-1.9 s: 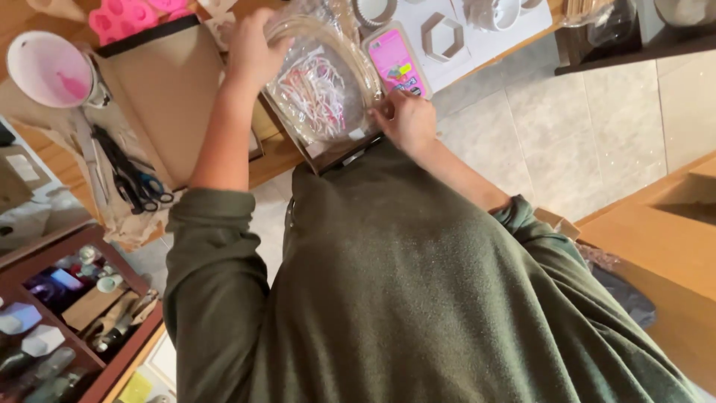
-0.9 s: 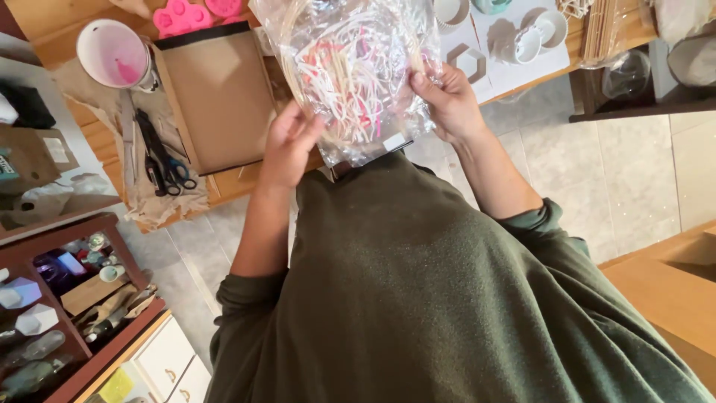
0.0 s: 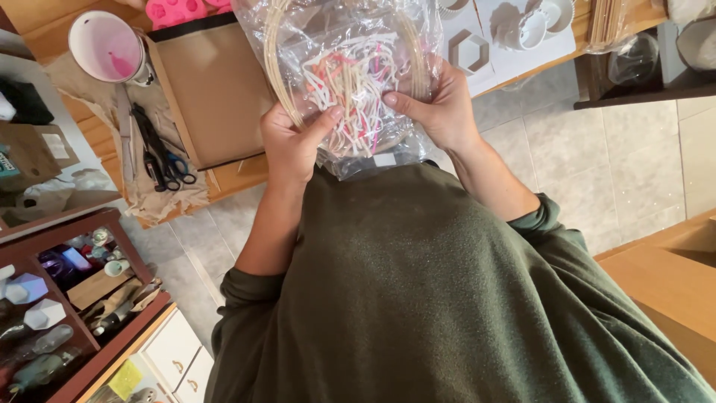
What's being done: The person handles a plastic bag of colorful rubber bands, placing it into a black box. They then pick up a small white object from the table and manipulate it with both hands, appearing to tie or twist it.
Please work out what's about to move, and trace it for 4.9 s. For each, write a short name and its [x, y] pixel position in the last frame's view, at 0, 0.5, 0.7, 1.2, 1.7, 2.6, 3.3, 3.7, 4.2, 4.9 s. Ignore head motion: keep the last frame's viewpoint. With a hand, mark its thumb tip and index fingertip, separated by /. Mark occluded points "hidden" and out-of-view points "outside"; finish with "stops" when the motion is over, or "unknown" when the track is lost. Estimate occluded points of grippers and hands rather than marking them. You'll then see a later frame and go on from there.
clear plastic bag of colorful wick strings: [352, 90] [367, 87] [368, 93] [367, 87] [363, 78] [327, 18] [337, 44] [342, 50] [336, 53] [380, 67]
clear plastic bag with beige coiled cord: [345, 56] [356, 67] [350, 77] [358, 75] stops
left hand: [335, 115]/[323, 96] [324, 102]/[332, 97] [333, 121]/[319, 107] [328, 122]/[327, 112] [335, 108]/[326, 91] [329, 54]/[323, 53] [297, 66]/[318, 63] [298, 49]/[326, 33] [296, 55]/[319, 36] [356, 152]/[362, 160]
right hand: [391, 99]/[399, 76] [403, 84]/[403, 71] [405, 83]/[411, 78] [405, 71]/[408, 69] [402, 54]/[403, 44] [428, 55]/[436, 13] [376, 152]/[373, 126] [410, 114]/[424, 73] [410, 110]/[415, 81] [395, 34]/outside

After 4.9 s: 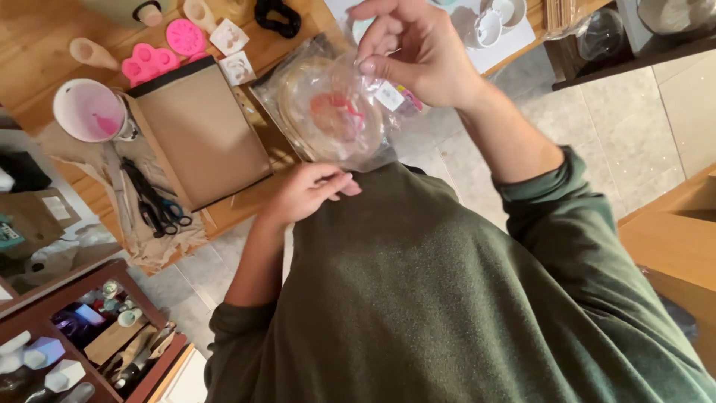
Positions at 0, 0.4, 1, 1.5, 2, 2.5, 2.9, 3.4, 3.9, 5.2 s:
clear plastic bag of colorful wick strings: [352, 103] [369, 118] [343, 105] [338, 106] [329, 95] [334, 100] [364, 125] [370, 129] [430, 118] [502, 113]
left hand: [344, 180]/[351, 186] [347, 111]/[344, 98] [333, 97]/[321, 101] [328, 101]/[319, 98] [289, 167]/[281, 154] [315, 127]/[308, 107] [318, 139]/[337, 110] [364, 135]/[352, 117] [379, 114]/[400, 112] [452, 127]/[453, 118]
right hand: [362, 70]/[357, 16] [354, 95]/[331, 38] [364, 88]/[369, 85] [341, 105]/[359, 90] [384, 41]/[380, 55] [416, 80]/[419, 85] [404, 137]/[391, 129] [398, 148]/[386, 146] [451, 133]/[438, 108] [529, 121]/[512, 109]

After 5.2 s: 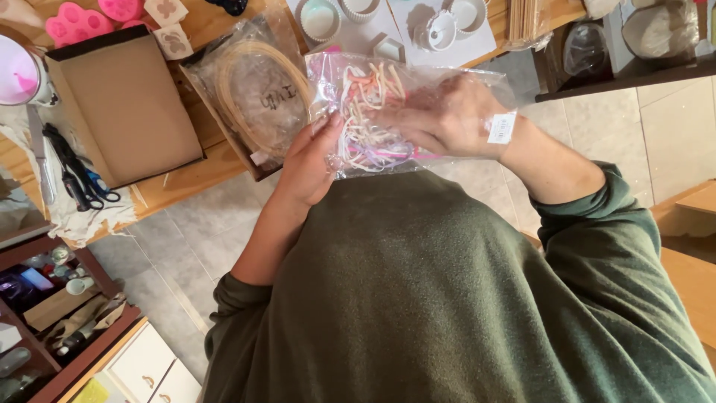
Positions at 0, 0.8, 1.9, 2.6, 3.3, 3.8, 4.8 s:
clear plastic bag of colorful wick strings: [380, 114] [375, 113] [377, 102] [370, 99] [369, 98] [368, 98] [345, 78]
left hand: [333, 124]/[347, 115] [336, 119]/[352, 113] [349, 114]/[355, 110] [334, 108]/[340, 102] [335, 112]/[337, 96] [334, 109]/[337, 86] [316, 92]/[322, 75]
right hand: [396, 124]/[378, 111] [387, 116]/[356, 115] [414, 126]/[370, 110] [408, 104]/[388, 86] [395, 120]/[383, 94] [403, 123]/[383, 96] [437, 58]/[451, 47]

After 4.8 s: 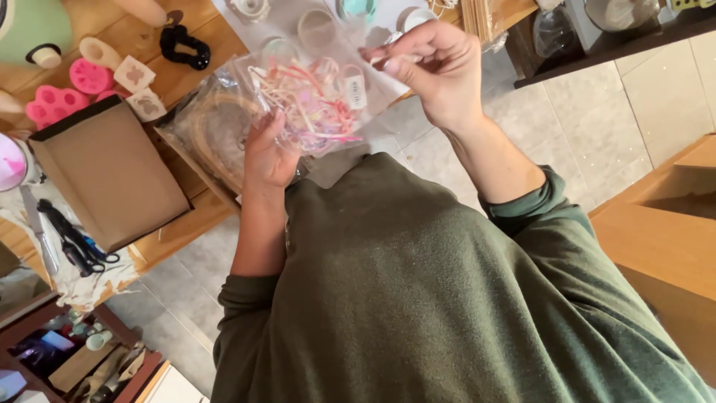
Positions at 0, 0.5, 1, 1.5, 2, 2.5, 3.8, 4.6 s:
clear plastic bag of colorful wick strings: [308, 98] [243, 102] [266, 107] [348, 111] [389, 128] [441, 159] [480, 112] [433, 84]
short white wick piece: [386, 62] [401, 93] hidden hidden hidden hidden hidden hidden
left hand: [282, 117]/[285, 100] [224, 125]/[221, 99] [239, 130]/[227, 114] [307, 130]/[308, 107] [333, 132]/[340, 109] [400, 169]/[419, 140] [437, 151]/[461, 118] [381, 111]/[394, 80]
right hand: [384, 68]/[393, 57] [402, 86]/[404, 82] [452, 80]/[458, 78] [394, 137]/[387, 118] [403, 158]/[400, 146] [441, 186]/[438, 159] [464, 136]/[471, 127] [471, 129]/[479, 130]

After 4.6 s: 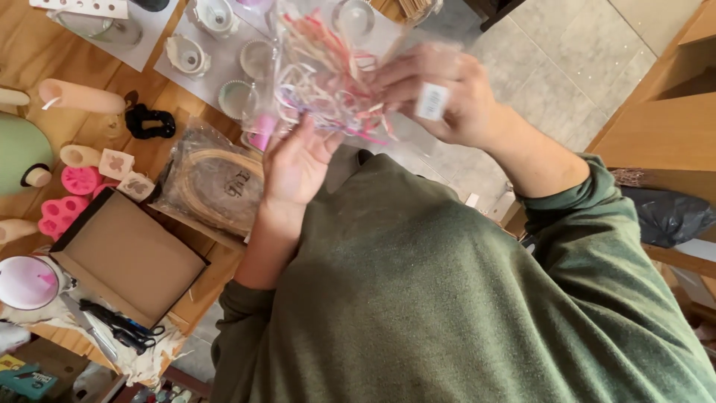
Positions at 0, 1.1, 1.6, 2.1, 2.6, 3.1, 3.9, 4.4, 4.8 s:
clear plastic bag of colorful wick strings: [333, 81] [178, 143] [216, 120] [207, 121] [210, 127] [241, 116] [85, 294] [100, 336] [119, 252]
left hand: [304, 122]/[301, 91] [170, 189]/[161, 161] [195, 167]/[191, 158] [189, 171]/[185, 159] [188, 181]/[189, 162] [237, 164]/[227, 146] [157, 288]/[165, 295] [145, 341]/[149, 313] [156, 265]/[175, 262]
right hand: [384, 107]/[390, 105] [334, 67]/[332, 73] [331, 89]/[339, 81] [330, 78]/[328, 76] [341, 91]/[336, 77] [302, 143]/[289, 134] [137, 325]/[113, 319] [120, 355]/[106, 365] [138, 300]/[124, 300]

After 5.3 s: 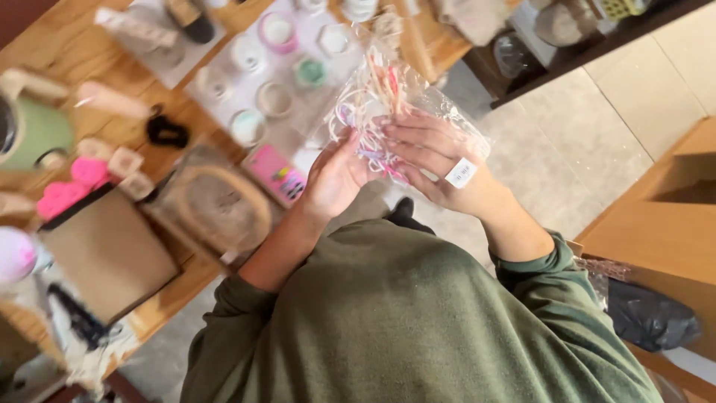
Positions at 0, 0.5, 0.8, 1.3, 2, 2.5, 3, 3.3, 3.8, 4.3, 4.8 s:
clear plastic bag of colorful wick strings: [386, 114] [521, 28] outside outside outside [476, 5] outside outside outside outside outside
left hand: [348, 135]/[366, 134] [457, 54]/[480, 51] outside [482, 0]/outside [524, 4]/[500, 6] [515, 8]/[475, 16] outside outside outside outside outside
right hand: [396, 168]/[385, 146] [559, 63]/[557, 41] outside outside outside outside outside outside outside outside outside

